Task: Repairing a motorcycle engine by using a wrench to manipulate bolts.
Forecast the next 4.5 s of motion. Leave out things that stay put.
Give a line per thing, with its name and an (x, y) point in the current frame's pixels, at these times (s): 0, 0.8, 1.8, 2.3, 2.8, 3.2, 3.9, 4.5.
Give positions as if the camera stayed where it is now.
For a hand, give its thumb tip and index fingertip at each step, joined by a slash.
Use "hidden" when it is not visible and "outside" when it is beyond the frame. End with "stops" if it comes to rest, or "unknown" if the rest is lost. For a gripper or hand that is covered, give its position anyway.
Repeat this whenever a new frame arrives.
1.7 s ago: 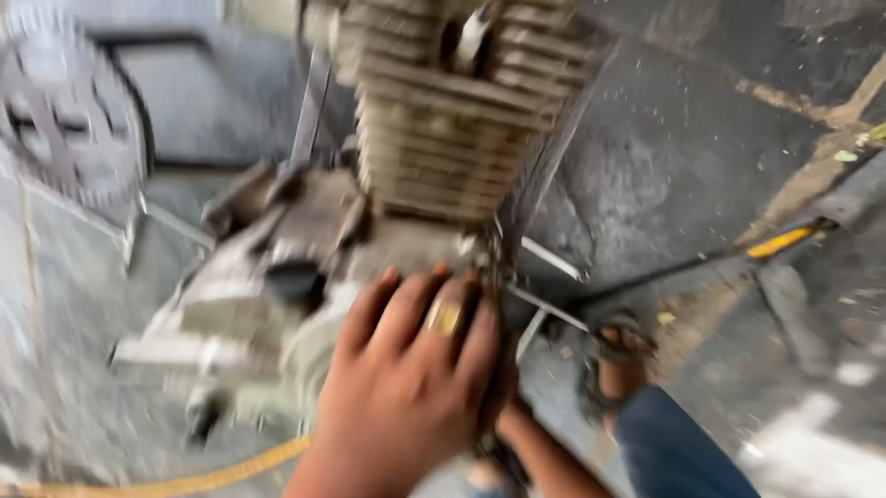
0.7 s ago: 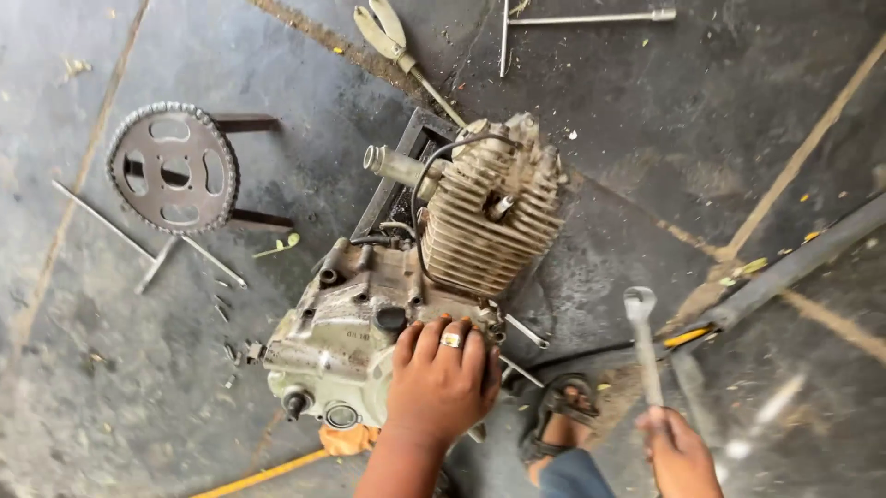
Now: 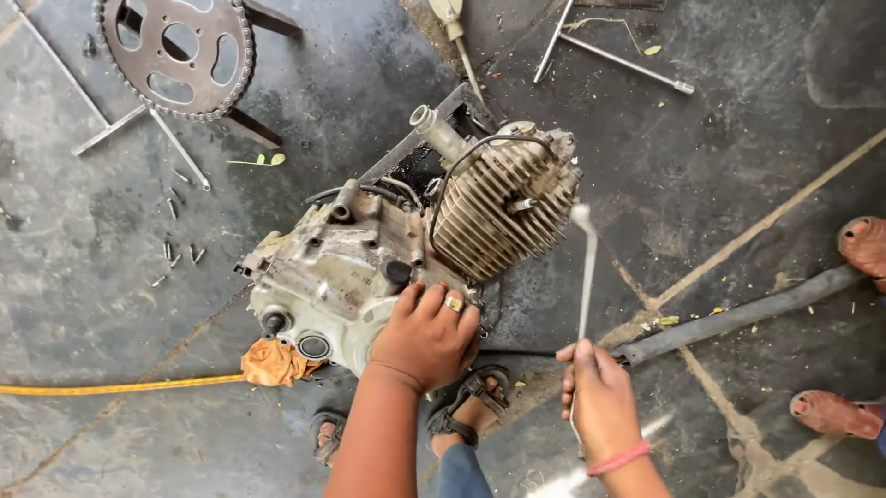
long steel double-ended ring wrench: (583, 329) (561, 306) (551, 312) (567, 317) (582, 306) (578, 303) (588, 298) (575, 300)
left hand: (475, 336)/(465, 316) (480, 328)/(472, 307) (489, 315)/(478, 296) (500, 332)/(494, 303) (499, 326)/(494, 301) (502, 325)/(496, 301) (502, 321)/(495, 298) (503, 317)/(499, 292)
right hand: (575, 350)/(557, 362) (554, 348)/(563, 343) (534, 351)/(542, 364) (565, 379)/(569, 365) (587, 368)/(585, 361) (573, 255)/(559, 276) (577, 233)/(570, 257) (574, 232)/(567, 264)

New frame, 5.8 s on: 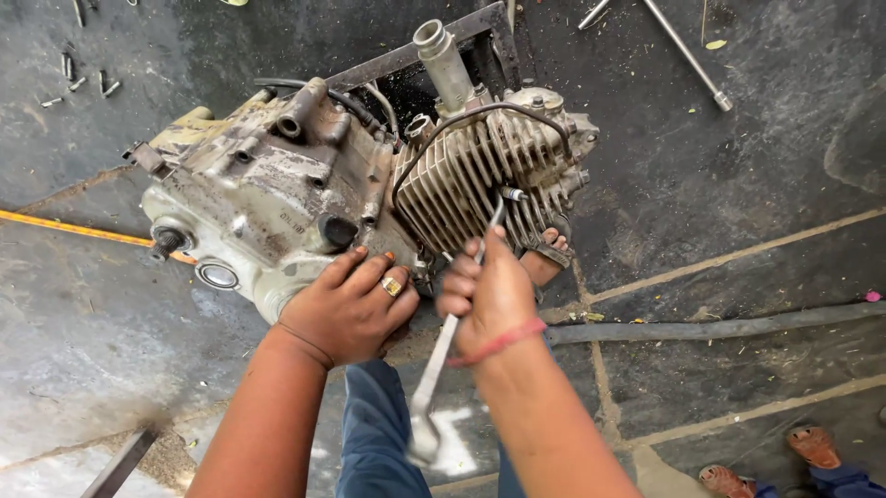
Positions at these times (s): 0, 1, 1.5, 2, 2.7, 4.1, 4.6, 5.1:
long steel double-ended ring wrench: (454, 318) (511, 316) (573, 236) (547, 199) (552, 221) (617, 264) (499, 307) (490, 294)
right hand: (507, 227)/(483, 248) (514, 239)/(508, 282) (546, 205)/(546, 220) (519, 196)/(527, 197) (518, 221)/(524, 210) (577, 266)/(596, 272) (501, 277)/(485, 281) (482, 263)/(466, 269)

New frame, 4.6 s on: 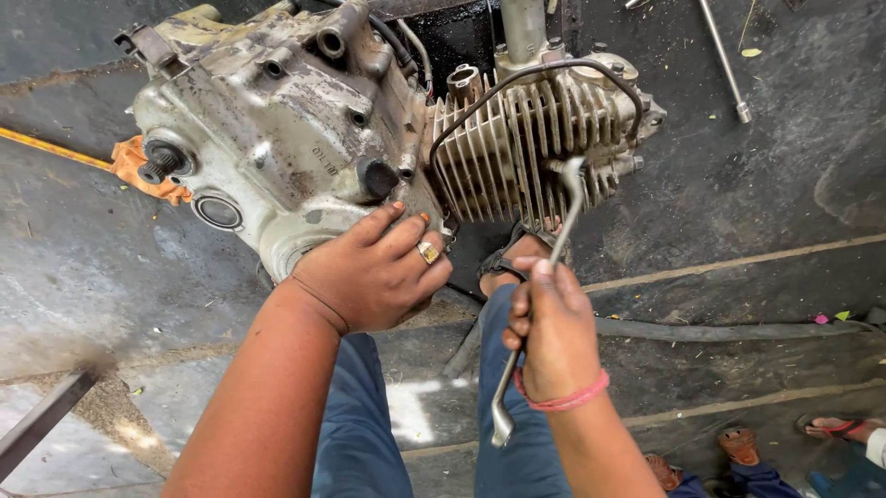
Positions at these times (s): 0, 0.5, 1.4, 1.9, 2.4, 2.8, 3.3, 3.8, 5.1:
long steel double-ended ring wrench: (537, 297) (527, 282) (573, 288) (541, 301) (467, 299) (421, 292) (378, 229) (608, 268) (586, 273)
right hand: (544, 265)/(522, 267) (523, 247)/(500, 252) (548, 255)/(544, 279) (540, 273)/(529, 288) (538, 237)/(504, 237) (524, 222)/(480, 219) (470, 182)/(438, 194) (601, 255)/(587, 267) (605, 251)/(584, 270)

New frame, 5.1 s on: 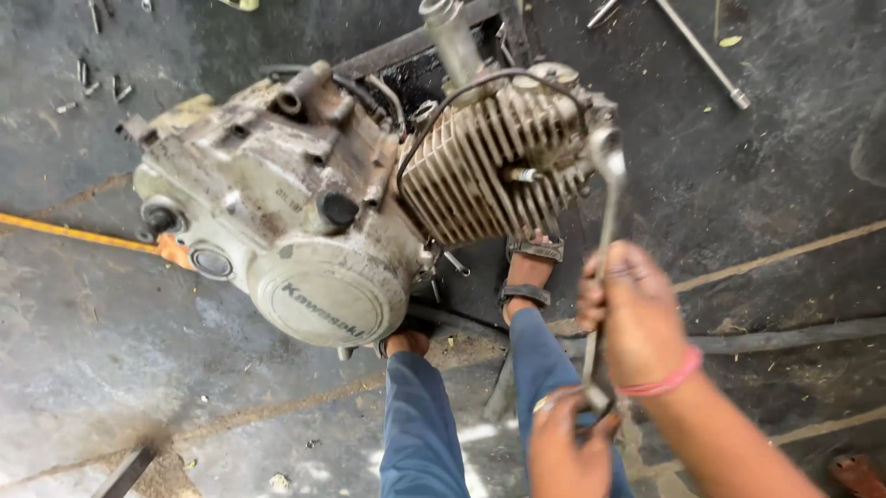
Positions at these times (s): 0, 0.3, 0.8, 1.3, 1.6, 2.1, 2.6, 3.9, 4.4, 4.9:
long steel double-ended ring wrench: (602, 277) (500, 287) (468, 292) (510, 280) (596, 287) (455, 269) (603, 251) (541, 233) (500, 244) (531, 251)
left hand: (611, 417)/(594, 401) (477, 437)/(462, 424) (450, 445)/(437, 433) (545, 408)/(529, 416) (457, 319)/(425, 296) outside outside (537, 48)/(541, 12) (497, 104)/(552, 72) (503, 101)/(534, 77)
right hand: (602, 246)/(587, 269) (526, 240)/(502, 263) (494, 233)/(472, 258) (509, 226)/(500, 256) (598, 226)/(573, 253) (470, 245)/(449, 248) (598, 256)/(580, 254) (543, 238)/(528, 239) (508, 223)/(488, 233) (529, 261)/(515, 285)

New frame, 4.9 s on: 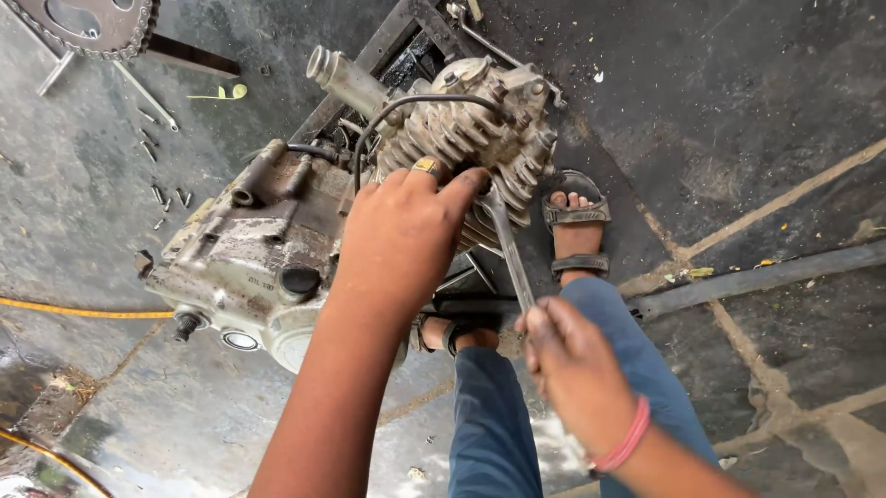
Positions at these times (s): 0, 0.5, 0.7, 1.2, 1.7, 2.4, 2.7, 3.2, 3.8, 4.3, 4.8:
long steel double-ended ring wrench: (529, 311) (663, 365) (628, 382) (600, 384) (501, 328) (386, 295) (451, 336) (377, 319) (323, 356) (524, 296) (338, 241)
left hand: (446, 208)/(475, 173) (456, 205)/(473, 168) (467, 202)/(469, 175) (466, 214)/(469, 182) (316, 276)/(283, 256) (289, 294)/(259, 262) (275, 281)/(257, 258) (295, 286)/(278, 263) (320, 281)/(310, 289) (412, 190)/(369, 141) (445, 172)/(375, 105)
right hand: (525, 324)/(518, 346) (658, 387)/(640, 389) (631, 405)/(612, 407) (604, 402)/(591, 405) (495, 323)/(485, 339) (515, 227)/(511, 227) (468, 318)/(435, 347) (395, 287)/(366, 329) (342, 335)/(310, 344) (535, 304)/(525, 339) (351, 250)/(311, 271)

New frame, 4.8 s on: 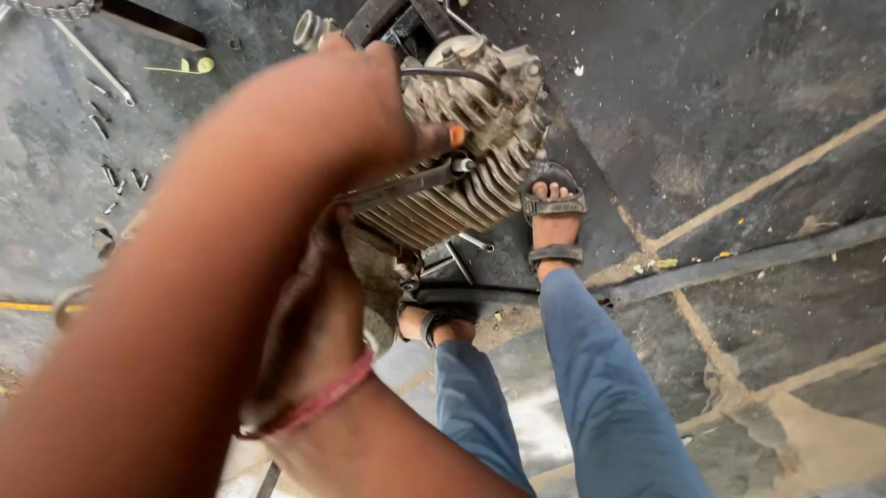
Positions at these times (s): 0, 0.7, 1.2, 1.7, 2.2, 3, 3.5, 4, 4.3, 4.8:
long steel double-ended ring wrench: (325, 219) (440, 300) (426, 298) (405, 228) (518, 305) (582, 433) (522, 325) (438, 322) (443, 321) (423, 329)
left hand: (447, 143)/(367, 65) (487, 139)/(407, 8) (502, 119)/(411, 23) (506, 122)/(405, 44) (452, 215)/(371, 161) (602, 356)/(628, 348) (359, 293)/(325, 270) (357, 291)/(330, 262) stops
right hand: (341, 230)/(295, 254) (446, 280)/(422, 333) (435, 276)/(404, 327) (405, 243)/(356, 269) (522, 321)/(488, 375) (641, 455)/(659, 409) (533, 351)/(516, 363) (444, 333)/(420, 359) (449, 327)/(422, 353) (435, 322)/(402, 346)

